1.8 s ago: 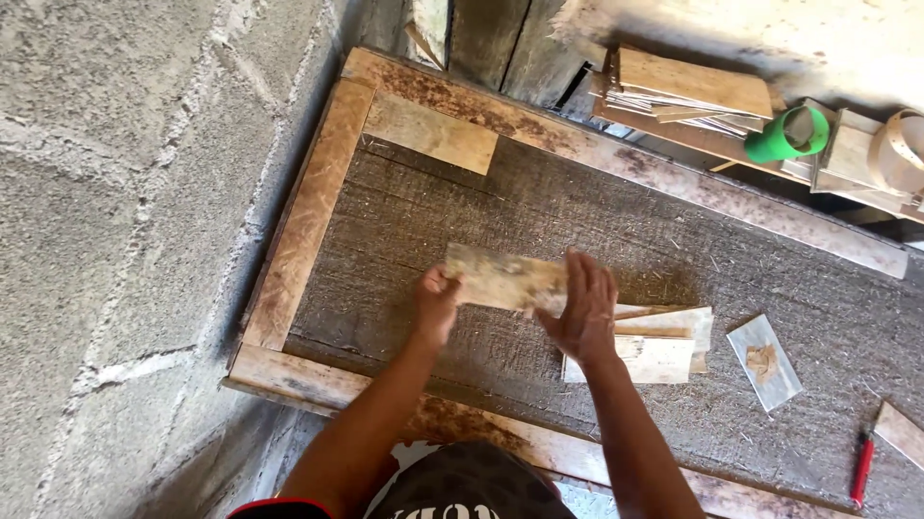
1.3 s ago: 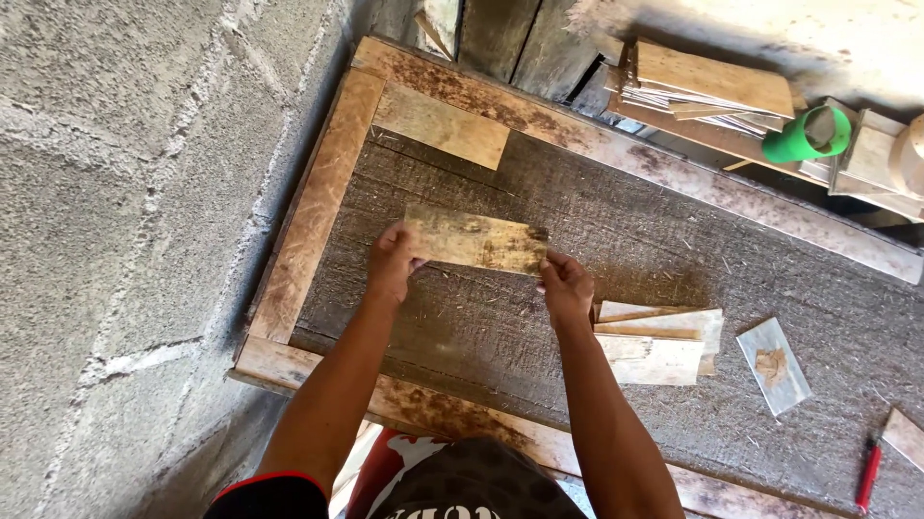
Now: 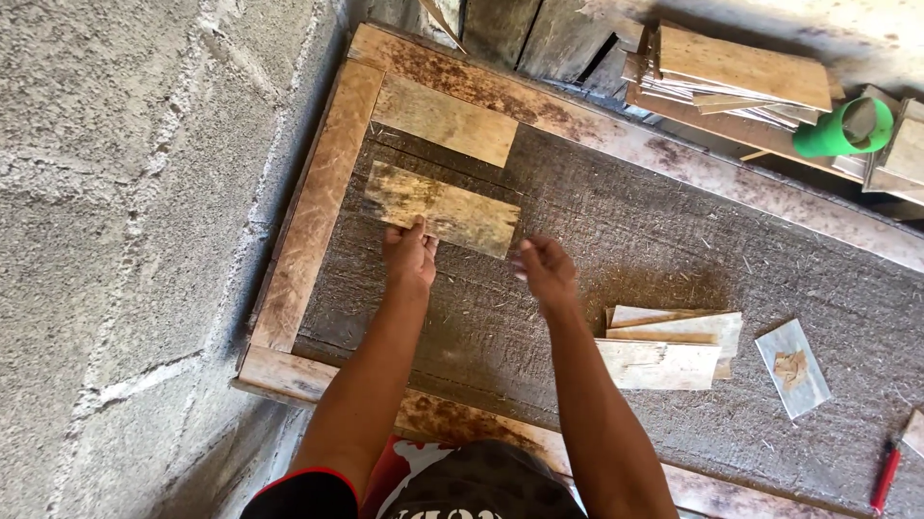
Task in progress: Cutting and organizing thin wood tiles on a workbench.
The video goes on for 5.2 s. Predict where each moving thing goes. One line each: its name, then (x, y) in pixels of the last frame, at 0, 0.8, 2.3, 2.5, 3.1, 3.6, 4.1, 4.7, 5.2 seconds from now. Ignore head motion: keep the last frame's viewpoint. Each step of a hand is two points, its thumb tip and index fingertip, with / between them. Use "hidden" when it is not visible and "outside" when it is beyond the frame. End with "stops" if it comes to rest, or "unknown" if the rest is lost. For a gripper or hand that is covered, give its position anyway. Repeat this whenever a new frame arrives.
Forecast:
dark-stained wood tile: (442, 209) (497, 191) (499, 185) (498, 185) (497, 183) (497, 184) (497, 183) (497, 185) (506, 188)
left hand: (419, 219)/(411, 214) (433, 210)/(424, 183) (435, 209)/(434, 181) (436, 208)/(434, 181) (433, 207)/(434, 180) (435, 206)/(433, 183) (435, 205)/(429, 179) stops
right hand: (524, 243)/(525, 238) (556, 225)/(559, 220) (558, 224)/(564, 216) (559, 225)/(564, 217) (558, 222)/(563, 215) (555, 222)/(561, 215) (556, 223)/(561, 215) (557, 224)/(563, 215) (593, 251)/(604, 237)

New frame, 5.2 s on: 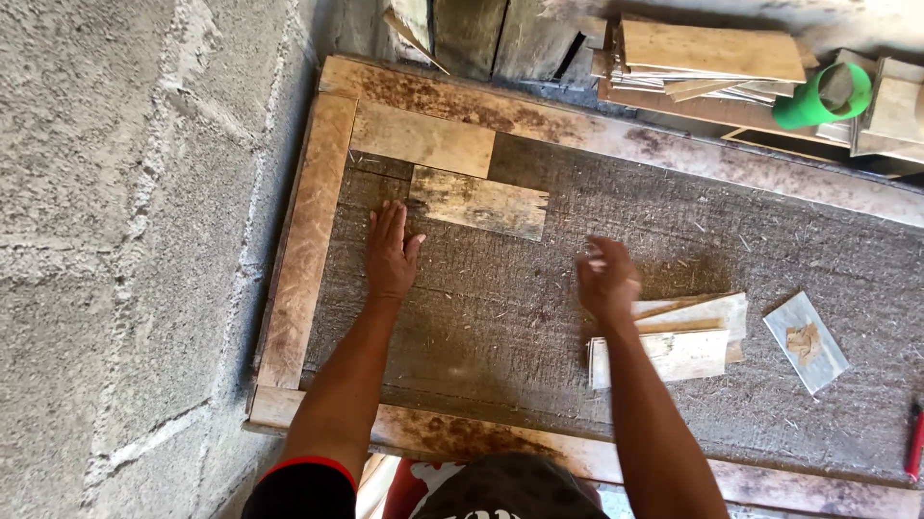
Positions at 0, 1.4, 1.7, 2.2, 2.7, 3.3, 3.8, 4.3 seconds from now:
speckled wood tile: (664, 356) (657, 373) (661, 379) (663, 384) (672, 390) (584, 363) (503, 321) (527, 314)
tan wood tile: hidden hidden hidden outside outside outside (688, 425) (687, 412)
left hand: (420, 233)/(403, 204) (548, 367)/(536, 341) (557, 377)/(547, 358) (555, 384)/(545, 368) (557, 385)/(543, 365) (527, 332)/(545, 336) (457, 313)/(451, 305) (482, 311)/(471, 300)
right hand: (578, 257)/(588, 241) (655, 366)/(661, 345) (654, 374)/(661, 343) (657, 364)/(663, 346) (651, 386)/(657, 355) (574, 358)/(576, 364) (636, 332)/(643, 313) (638, 382)/(650, 332)

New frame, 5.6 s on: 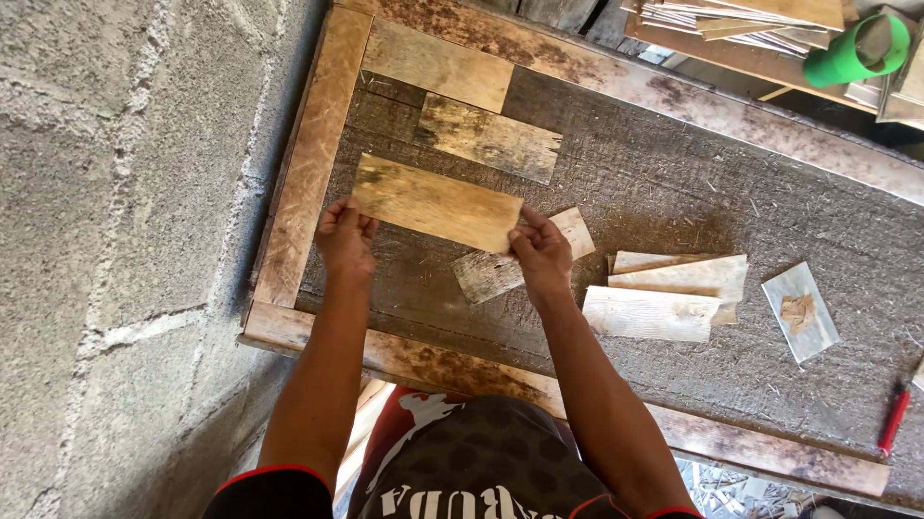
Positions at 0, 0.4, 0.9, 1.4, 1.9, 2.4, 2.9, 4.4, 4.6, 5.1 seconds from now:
tan wood tile: (436, 203) (402, 162) (415, 220) (421, 174) (398, 159) stops
left hand: (355, 201)/(354, 201) (397, 197)/(397, 194) (414, 205)/(420, 195) (319, 174)/(322, 144) (330, 175)/(331, 148) (356, 183)/(335, 147) (354, 179)/(332, 145) (354, 175)/(329, 143) stops
right hand: (516, 232)/(523, 214) (470, 251)/(477, 245) (504, 223)/(497, 218) (497, 207)/(495, 207) (468, 190)/(469, 192) (470, 188)/(481, 182) (471, 187)/(480, 183) (465, 181)/(475, 191) stops

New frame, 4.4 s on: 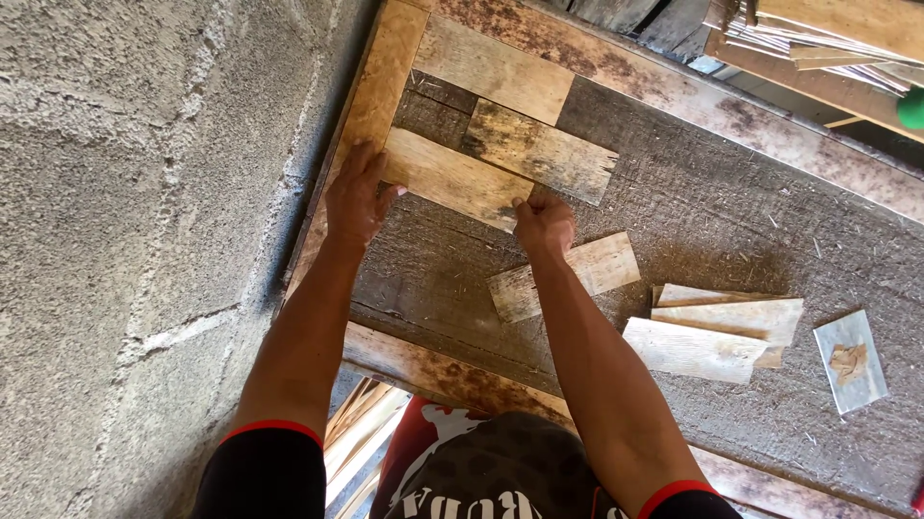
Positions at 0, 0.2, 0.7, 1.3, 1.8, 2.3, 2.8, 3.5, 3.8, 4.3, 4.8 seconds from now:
left hand: (403, 188)/(382, 153) (403, 189)/(378, 148) (402, 190)/(376, 148) (401, 190)/(375, 149) (406, 189)/(374, 149) (402, 194)/(371, 147) (405, 195)/(370, 148) (404, 197)/(374, 146) (406, 195)/(374, 139) (530, 309)/(517, 257) (556, 323)/(544, 282)
right hand: (516, 202)/(525, 213) (517, 204)/(525, 213) (513, 203)/(524, 211) (517, 201)/(528, 203) (519, 201)/(528, 206) (516, 201)/(525, 207) (517, 202)/(526, 207) (545, 316)/(553, 237) (566, 323)/(572, 258) (696, 365)/(720, 326) (692, 371)/(710, 340)

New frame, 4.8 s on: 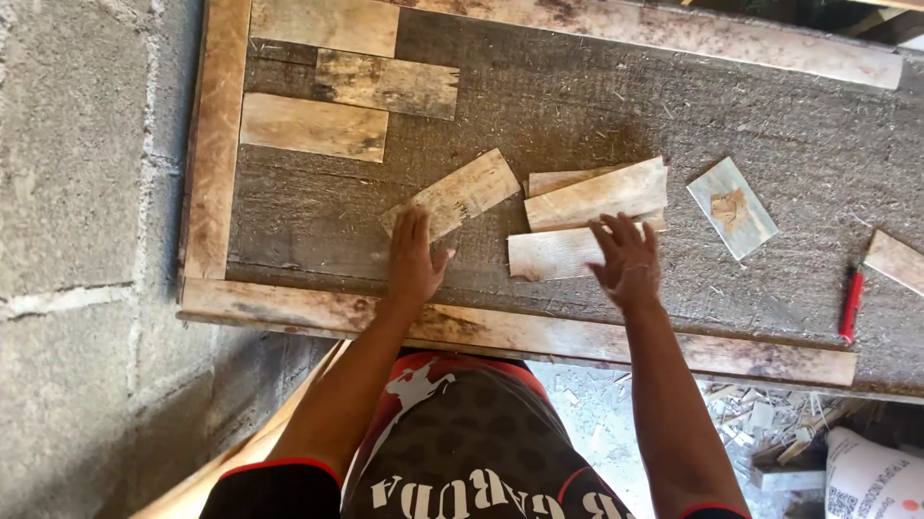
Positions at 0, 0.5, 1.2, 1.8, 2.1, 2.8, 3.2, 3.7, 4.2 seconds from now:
speckled wood tile: (452, 199) (452, 199) (452, 199) (466, 214) (461, 236) (468, 229) stops
wood tile with pale and orange-brown faces: (575, 252) (559, 275) (428, 269) (347, 213) (342, 207) (352, 202) (357, 189) stops
left hand: (450, 247)/(424, 210) (487, 274)/(495, 287) (374, 261)/(375, 244) (292, 213)/(285, 198) (294, 205)/(288, 189) (307, 204)/(307, 196) (310, 203)/(309, 183) (317, 208)/(308, 180) (319, 208)/(310, 178)
right hand: (588, 259)/(593, 224) (596, 280)/(599, 275) (476, 298)/(511, 236) (436, 269)/(428, 210) (442, 291)/(424, 226) (438, 220)/(447, 208) (449, 210)/(460, 201) stops

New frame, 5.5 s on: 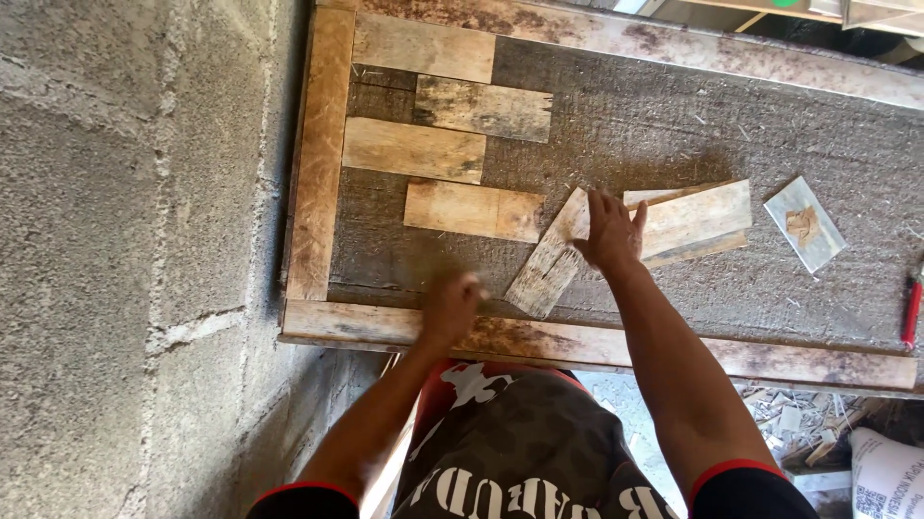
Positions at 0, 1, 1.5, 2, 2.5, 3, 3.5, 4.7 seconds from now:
speckled wood tile: (559, 252) (595, 205) (565, 171) (571, 210) (548, 153) (558, 83) (556, 60) (559, 62)
left hand: (484, 287)/(481, 295) (470, 234)/(470, 221) (478, 205)/(479, 176) (542, 182)/(530, 175) (508, 147)/(505, 147) (514, 106)/(512, 109) (473, 85)/(478, 66) (479, 83)/(485, 66)
right hand: (566, 243)/(595, 185) (660, 183)/(656, 187) (628, 167)/(630, 168) (627, 152)/(622, 147) (635, 143)/(659, 117) (603, 130)/(604, 127) (601, 99)/(603, 98) (602, 101)/(602, 103)

